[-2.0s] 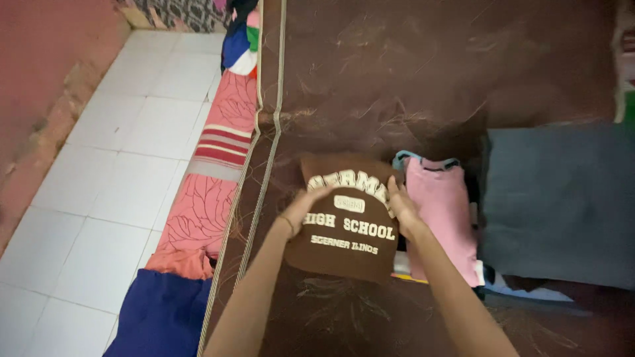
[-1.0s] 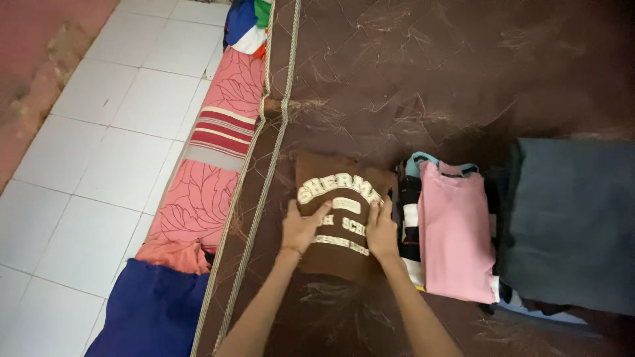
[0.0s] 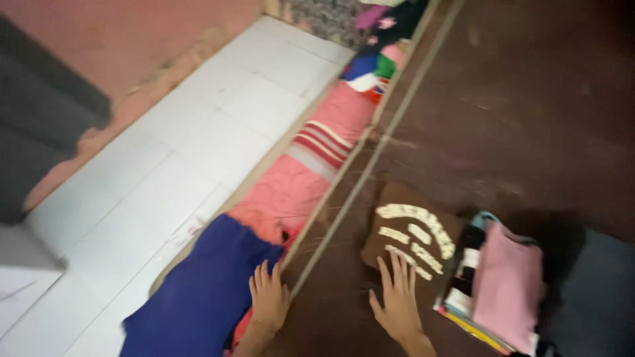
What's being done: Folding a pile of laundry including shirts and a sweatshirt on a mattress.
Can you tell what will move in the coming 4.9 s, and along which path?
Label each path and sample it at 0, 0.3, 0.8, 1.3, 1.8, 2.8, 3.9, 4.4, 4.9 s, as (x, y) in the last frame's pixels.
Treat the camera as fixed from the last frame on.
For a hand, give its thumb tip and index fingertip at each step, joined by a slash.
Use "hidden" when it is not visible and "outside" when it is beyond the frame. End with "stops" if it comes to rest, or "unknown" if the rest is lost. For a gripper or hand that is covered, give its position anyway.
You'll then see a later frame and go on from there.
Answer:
royal blue shirt: (198, 296) (198, 296) (182, 322) outside outside outside outside outside outside
coral T-shirt: (258, 222) (258, 222) (258, 222) (258, 222) (250, 328) (305, 346) outside (340, 331) (332, 326)
left hand: (288, 283)/(278, 260) (236, 325)/(226, 300) (222, 340)/(222, 335) outside outside outside outside outside outside
right hand: (370, 289)/(375, 254) (272, 294)/(269, 275) outside/(211, 344) outside outside outside outside outside unknown

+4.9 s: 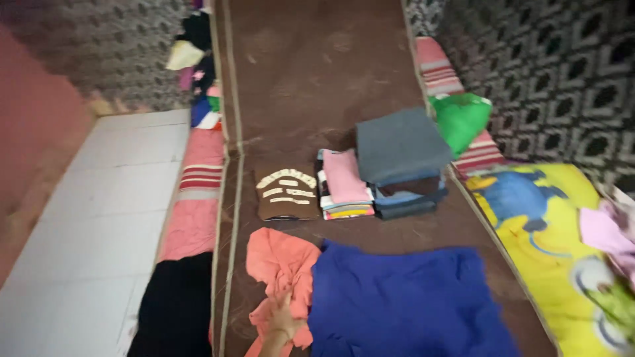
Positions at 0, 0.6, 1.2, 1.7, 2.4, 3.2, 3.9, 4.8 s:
royal blue shirt: (402, 302) (402, 302) (402, 302) (408, 303) (405, 291) (420, 285) (436, 252) (424, 255)
coral T-shirt: (282, 278) (236, 284) (266, 294) stops
left hand: (304, 313)/(290, 282) (238, 299)/(232, 276) (338, 338)/(342, 317) outside (317, 335)/(305, 326) (292, 266)/(286, 274) (280, 231)/(266, 229) (299, 270)/(295, 262)

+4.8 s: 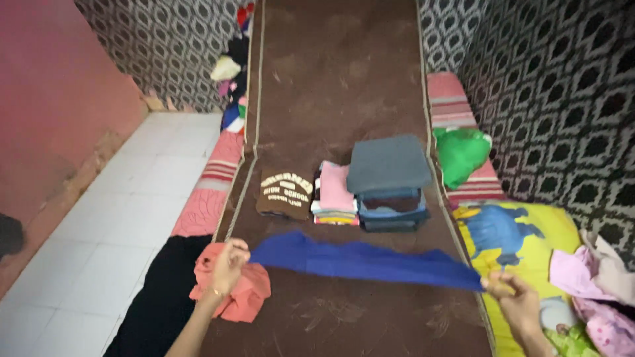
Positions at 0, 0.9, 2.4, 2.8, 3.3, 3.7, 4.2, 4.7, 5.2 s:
royal blue shirt: (365, 263) (362, 314) (359, 316) (353, 320) (359, 328) (361, 334) (362, 335) (356, 330) (355, 324)
left hand: (248, 257)/(246, 249) (285, 331)/(292, 313) (301, 267)/(297, 262) (283, 301)/(281, 294) (275, 313)/(279, 297) (300, 325)/(307, 294) (331, 338)/(330, 316) (354, 324)/(357, 317) (346, 338)/(350, 317)
right hand: (485, 284)/(491, 278) (447, 342)/(453, 328) (418, 297)/(415, 281) (439, 336)/(431, 321) (449, 337)/(446, 331) (442, 313)/(456, 313) (443, 320)/(468, 333) (438, 325)/(457, 338) (436, 314)/(440, 314)

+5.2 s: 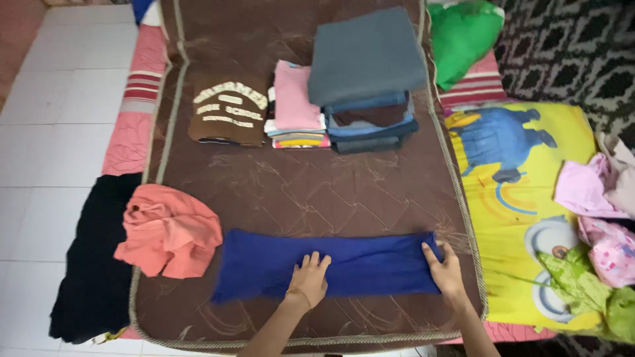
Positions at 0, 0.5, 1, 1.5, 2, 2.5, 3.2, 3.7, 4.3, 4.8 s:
royal blue shirt: (332, 265) (290, 261) (276, 257) (273, 261) (254, 147) (265, 76) (282, 86) (285, 86) (285, 93) (285, 93)
left hand: (323, 280)/(326, 258) (249, 226)/(272, 235) (238, 251)/(220, 236) (246, 261)/(241, 257) (246, 129)/(263, 132) (252, 50)/(259, 50) (275, 69)/(275, 69) (278, 74)/(271, 79) (278, 97)/(271, 97) (239, 144)/(235, 137)
right hand: (423, 246)/(426, 245) (261, 253)/(268, 234) (302, 256)/(325, 250) (297, 249)/(304, 251) (243, 184)/(233, 171) (273, 113)/(259, 98) (279, 101)/(278, 83) (281, 102)/(281, 81) (278, 129)/(274, 99) (273, 157)/(263, 131)

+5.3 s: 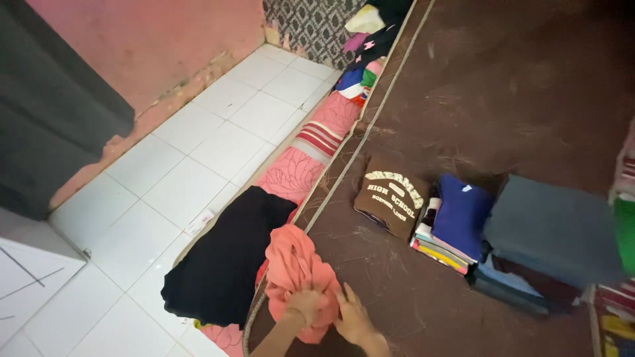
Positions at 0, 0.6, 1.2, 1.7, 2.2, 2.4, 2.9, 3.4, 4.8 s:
coral T-shirt: (300, 281) (397, 337) outside outside outside outside outside (416, 331) outside
left hand: (323, 313)/(323, 290) (376, 356)/(375, 314) outside (388, 300)/(395, 290) (405, 259)/(405, 237) (443, 257)/(458, 255) (395, 217)/(408, 213) outside/(336, 352) (321, 320)/(316, 318)
right hand: (337, 321)/(331, 286) (432, 348)/(438, 344) outside outside outside outside outside outside unknown

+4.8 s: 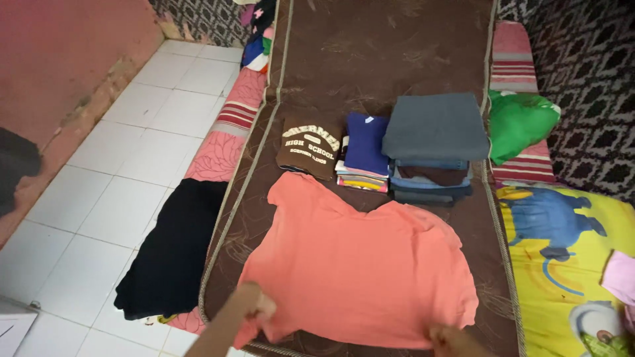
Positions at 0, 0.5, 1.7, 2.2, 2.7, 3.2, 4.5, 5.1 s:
coral T-shirt: (359, 268) (365, 237) (362, 265) (365, 263) (365, 263) (358, 260) stops
left hand: (270, 256)/(266, 258) (272, 251)/(250, 238) (234, 282)/(232, 263) (311, 279)/(321, 269) (310, 279)/(315, 260) (279, 244)/(276, 223) (282, 283)/(285, 263) (247, 277)/(243, 269)

